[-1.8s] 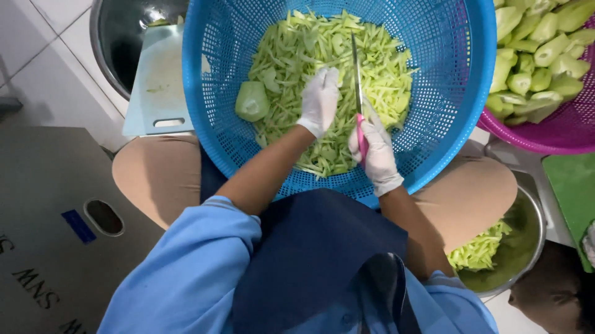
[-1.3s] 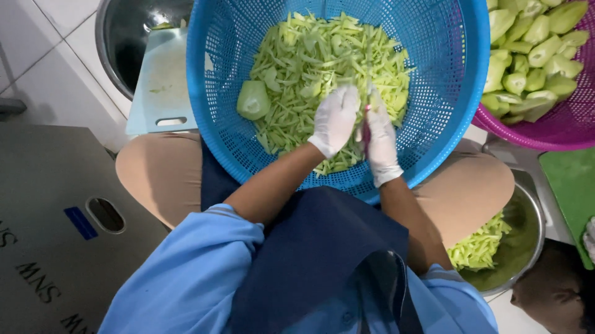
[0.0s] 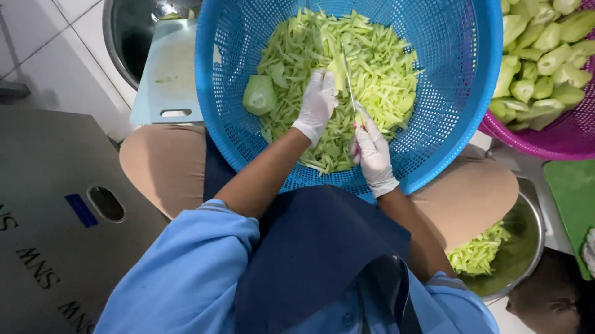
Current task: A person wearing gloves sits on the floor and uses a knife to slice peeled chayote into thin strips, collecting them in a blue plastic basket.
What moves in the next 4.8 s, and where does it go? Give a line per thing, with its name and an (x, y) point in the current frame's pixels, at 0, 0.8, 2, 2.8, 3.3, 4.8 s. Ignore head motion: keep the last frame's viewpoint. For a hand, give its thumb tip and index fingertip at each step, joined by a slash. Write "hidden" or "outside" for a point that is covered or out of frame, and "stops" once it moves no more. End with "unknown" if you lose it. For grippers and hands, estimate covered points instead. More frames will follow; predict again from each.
pink-handled knife: (351, 97) (356, 100) (350, 107) (351, 110) (359, 106) (393, 100)
thin chayote slice: (336, 74) (347, 92) hidden hidden hidden hidden
left hand: (330, 72)/(334, 74) (343, 79)/(340, 83) (339, 76)/(348, 72) (346, 71)/(343, 67) (352, 81)/(350, 75) (323, 41)/(313, 40)
right hand: (357, 129)/(358, 107) (361, 125)/(360, 105) (359, 134)/(355, 116) (361, 135)/(353, 121) (368, 130)/(357, 117) (398, 121)/(380, 108)

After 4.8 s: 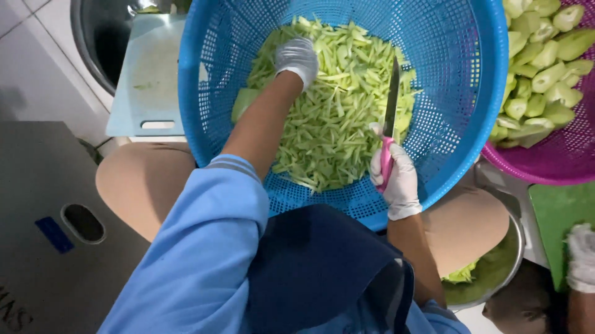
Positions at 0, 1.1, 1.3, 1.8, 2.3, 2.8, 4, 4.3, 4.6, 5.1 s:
pink-handled knife: (390, 122) (366, 118) (395, 123) (383, 129) (352, 121) (349, 120) (350, 126) (344, 120) (345, 116) (359, 116)
thin chayote slice: hidden hidden hidden hidden (307, 74) (334, 103) hidden hidden hidden hidden
left hand: (317, 46)/(307, 44) (362, 111)/(367, 111) (330, 135)/(324, 123) (269, 82)/(259, 73) (297, 63)/(305, 61) (330, 89)/(334, 88) (333, 79)/(334, 73) (339, 97)/(345, 82) (342, 89)/(348, 80) (349, 103)/(351, 95)
right hand: (394, 145)/(375, 129) (370, 136)/(354, 158) (402, 131)/(383, 162) (388, 149)/(372, 134) (358, 151)/(350, 133) (352, 134)/(347, 122) (356, 150)/(345, 136) (351, 148)/(354, 114) (352, 143)/(356, 110) (363, 139)/(366, 111)

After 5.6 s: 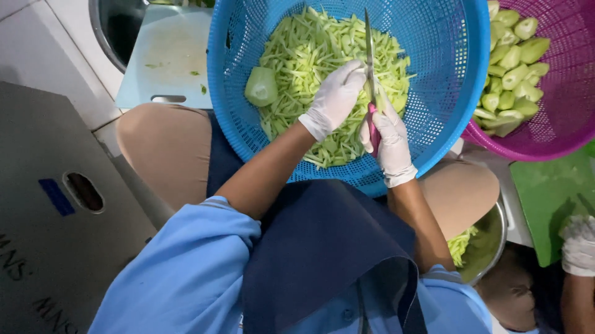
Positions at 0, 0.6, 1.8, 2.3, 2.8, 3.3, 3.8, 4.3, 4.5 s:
pink-handled knife: (372, 83) (397, 86) (373, 111) (382, 93) (371, 92) (358, 97) (363, 92) (407, 89) (463, 99)
thin chayote slice: hidden hidden (362, 127) (358, 99) (357, 81) (364, 80) (371, 87) hidden hidden
left hand: (359, 75)/(366, 66) (366, 84)/(368, 84) (364, 118)/(365, 130) (357, 101)/(357, 107) (359, 87)/(365, 79) (357, 75)/(364, 79) (361, 81)/(371, 85) (380, 105)/(370, 119) (376, 106)/(374, 99)
right hand: (375, 113)/(373, 83) (401, 90)/(404, 59) (386, 129)/(371, 127) (394, 113)/(382, 111) (381, 114)/(365, 122) (365, 125)/(371, 92) (372, 129)/(378, 97) (418, 103)/(414, 76) (474, 117)/(459, 126)

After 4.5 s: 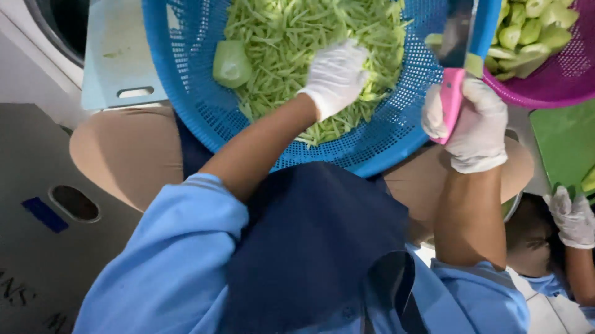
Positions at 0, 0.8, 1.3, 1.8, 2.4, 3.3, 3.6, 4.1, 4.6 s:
pink-handled knife: (456, 58) (453, 57) (379, 61) (375, 56) (356, 63) (402, 38) (399, 33) (397, 47) (359, 51)
thin chayote slice: hidden hidden hidden hidden hidden hidden hidden outside (358, 55)
left hand: (360, 71)/(357, 62) (403, 23)/(389, 49) (354, 46)/(358, 47) (354, 58)/(361, 61) (344, 54)/(354, 69) outside (329, 5)/outside outside (352, 34)/(351, 38)
right hand: (469, 79)/(451, 92) (464, 85)/(441, 88) (385, 87)/(378, 55) (378, 75)/(386, 43) (364, 95)/(365, 59) (411, 63)/(405, 34) (407, 59)/(398, 34) (402, 72)/(398, 44) (365, 85)/(372, 52)

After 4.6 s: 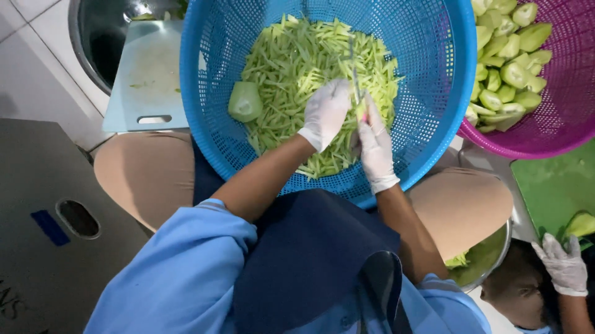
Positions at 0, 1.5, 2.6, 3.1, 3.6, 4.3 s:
pink-handled knife: (357, 95) (348, 105) (353, 103) (426, 107) (441, 118) (435, 118)
thin chayote slice: (356, 98) (346, 87) (352, 100) hidden hidden hidden
left hand: (352, 81)/(351, 84) (343, 81)/(340, 79) (350, 84)/(353, 82) (293, 76)/(290, 72) (336, 85)/(346, 73) (322, 136)/(336, 132)
right hand: (362, 123)/(368, 96) (354, 137)/(359, 108) (359, 130)/(362, 98) (433, 128)/(426, 97) (445, 141)/(428, 120) (442, 140)/(431, 132)

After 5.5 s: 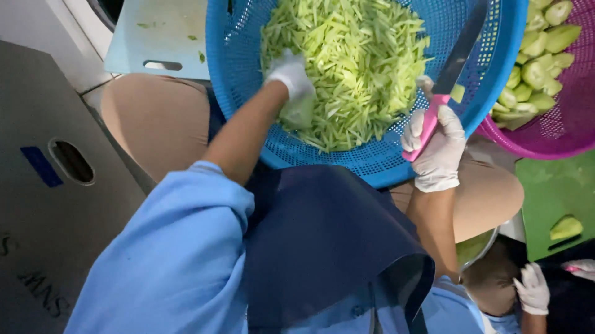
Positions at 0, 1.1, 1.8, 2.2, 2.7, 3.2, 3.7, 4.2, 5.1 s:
pink-handled knife: (446, 82) (531, 30) (370, 78) (271, 32) (321, 64) (352, 82) (352, 89) (356, 78) (371, 62)
large peeled chayote chunk: (297, 108) (365, 17) (339, 73) (241, 57) (282, 52) (339, 55) (331, 52) (334, 58) (344, 65)
left hand: (308, 92)/(299, 57) (356, 4)/outside (334, 68)/(335, 62) (236, 72)/(222, 46) (263, 28)/(282, 34) (326, 31)/(333, 33) (318, 30)/(323, 30) (322, 31)/(330, 31) (334, 41)/(344, 43)
right hand: (451, 102)/(423, 98) (506, 38)/outside (371, 123)/(375, 127) (275, 56)/(280, 47) (329, 110)/(336, 103) (353, 124)/(359, 123) (349, 131)/(356, 132) (356, 115)/(361, 121) (361, 94)/(364, 91)

